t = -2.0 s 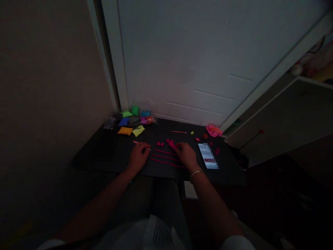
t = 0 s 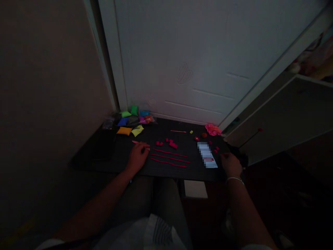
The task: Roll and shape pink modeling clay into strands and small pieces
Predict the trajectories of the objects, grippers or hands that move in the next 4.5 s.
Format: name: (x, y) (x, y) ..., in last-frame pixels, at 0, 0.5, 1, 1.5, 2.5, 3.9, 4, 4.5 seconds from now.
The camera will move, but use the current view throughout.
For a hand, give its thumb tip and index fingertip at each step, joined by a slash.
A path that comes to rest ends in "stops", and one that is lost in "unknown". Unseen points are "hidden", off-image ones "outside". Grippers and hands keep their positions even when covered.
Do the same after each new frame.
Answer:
small pink clay piece: (205, 152) (223, 156) stops
small pink clay piece: (176, 147) (176, 147) (179, 146) (184, 144) (225, 161) stops
small pink clay piece: (173, 145) (173, 145) (177, 145) (177, 147) (177, 147) (181, 149) (181, 150) (178, 149)
small pink clay piece: (171, 144) (171, 144) (175, 145) (175, 145) (175, 145) (179, 149) (179, 150) (177, 149)
right hand: (221, 155)/(223, 156) (182, 148)/(183, 145) (180, 147)/(181, 145) (184, 143)/(184, 141) (225, 161)/(227, 161) (184, 151)/(179, 148) (186, 152)/(180, 148) (178, 151)/(178, 149)

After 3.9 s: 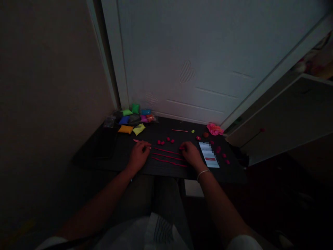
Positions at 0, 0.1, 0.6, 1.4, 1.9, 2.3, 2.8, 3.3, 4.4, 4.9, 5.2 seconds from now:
small pink clay piece: (182, 148) (183, 149) (180, 149) (160, 151) (224, 161) (224, 165) stops
small pink clay piece: (181, 148) (181, 149) (178, 149) (155, 150) (154, 148) (154, 148) (156, 150) (187, 157) (231, 168) stops
small pink clay piece: (172, 141) (172, 141) (172, 141) (172, 141) (172, 141) (172, 141) (172, 141) (172, 141) (172, 141) (172, 141) (183, 141)
left hand: (149, 147)/(151, 146) (149, 147)/(151, 146) (150, 147)/(152, 145) (155, 152)/(155, 153) (154, 150)/(154, 150) (155, 151)/(155, 150) (155, 153)/(156, 152) (155, 153)/(157, 152) (154, 151)/(155, 150) stops
right hand: (185, 150)/(181, 147) (187, 152)/(182, 147) (180, 150)/(180, 148) (163, 155)/(161, 151) (223, 162)/(223, 160) (217, 162)/(219, 158) (156, 157)/(155, 150) (188, 159)/(188, 156) (199, 152)/(200, 151) (171, 140)/(172, 140) (184, 141)/(182, 139)

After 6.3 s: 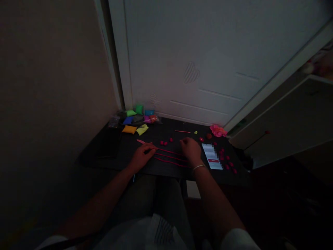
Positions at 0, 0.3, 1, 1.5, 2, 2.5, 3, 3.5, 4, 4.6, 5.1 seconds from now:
small pink clay piece: (171, 140) (171, 139) (230, 157) stops
small pink clay piece: (165, 143) (165, 143) (165, 143) (165, 143) (166, 142) (203, 142) (237, 165) stops
small pink clay piece: (162, 142) (162, 142) (162, 142) (162, 142) (162, 142) (162, 142) (162, 142) (162, 142) (161, 143) (239, 162) (237, 161)
right hand: (182, 140)/(183, 143) (170, 139)/(173, 140) (229, 155)/(230, 157) (208, 145)/(208, 146) (165, 142)/(166, 142) (205, 145)/(204, 142) (236, 164)/(236, 164) (182, 145)/(182, 147) (163, 142)/(165, 143) (238, 161)/(240, 163) (235, 159)/(238, 161)

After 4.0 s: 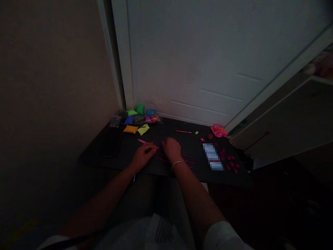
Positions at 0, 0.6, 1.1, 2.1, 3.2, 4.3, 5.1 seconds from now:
pink clay strand: (175, 164) (175, 164) (175, 164) hidden (176, 154) hidden hidden
small pink clay piece: (163, 143) (240, 163) (238, 161) stops
left hand: (156, 150)/(158, 149) (157, 150)/(158, 149) (157, 150)/(158, 150) (174, 147)/(172, 139) (167, 152)/(167, 153) unknown
right hand: (165, 142)/(166, 143) (239, 162)/(242, 163) (237, 159)/(239, 162) (177, 147)/(180, 140) (179, 154)/(178, 156) (158, 148)/(159, 136) (161, 152)/(161, 139)

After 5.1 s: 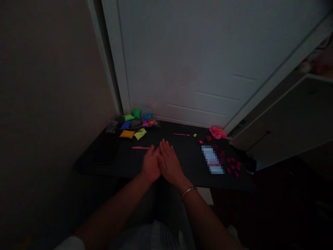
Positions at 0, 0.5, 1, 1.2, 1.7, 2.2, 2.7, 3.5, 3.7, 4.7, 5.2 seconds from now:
pink clay strand: hidden hidden hidden hidden hidden (169, 171) (171, 175) (170, 144) (170, 139) stops
left hand: (157, 147)/(168, 143) (156, 149)/(166, 144) (157, 151)/(168, 146) (165, 156)/(176, 153) (167, 160)/(177, 158) (165, 168)/(170, 168) (169, 172)/(173, 171) (171, 146)/(170, 143) (171, 143)/(170, 138) (171, 144)/(171, 141) (170, 143)/(170, 141)
right hand: (157, 157)/(157, 143) (151, 167)/(151, 149) (145, 173)/(146, 151) (154, 157)/(155, 139) (165, 154)/(165, 140) (165, 176)/(163, 166) (166, 181)/(165, 169) (170, 150)/(168, 144) (171, 144)/(169, 137) (171, 143)/(170, 142) (171, 143)/(169, 142)

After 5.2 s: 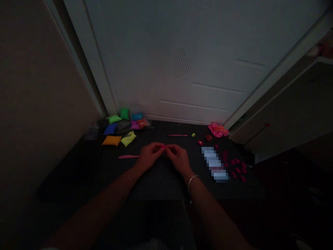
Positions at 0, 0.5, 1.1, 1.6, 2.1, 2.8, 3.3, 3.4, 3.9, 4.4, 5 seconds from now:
pink clay strand: (164, 147) (165, 147) (164, 148) (163, 149) (164, 151) (164, 153) (164, 152) (164, 152) (162, 153) (162, 152) (165, 154)
left hand: (165, 150)/(164, 146) (165, 149)/(164, 145) (163, 149)/(163, 145) (165, 151)/(166, 148) (164, 152)/(165, 153) (164, 154)/(163, 156) (164, 153)/(163, 156) (164, 154)/(163, 156) (164, 153)/(161, 156) (164, 152)/(162, 155) (165, 153)/(167, 149)
right hand: (165, 149)/(163, 148) (165, 149)/(164, 147) (167, 150)/(165, 147) (164, 153)/(162, 148) (164, 154)/(162, 151) (164, 156)/(161, 155) (164, 156)/(161, 153) (163, 156)/(161, 155) (162, 157)/(160, 154) (164, 156)/(161, 154) (171, 149)/(168, 146)

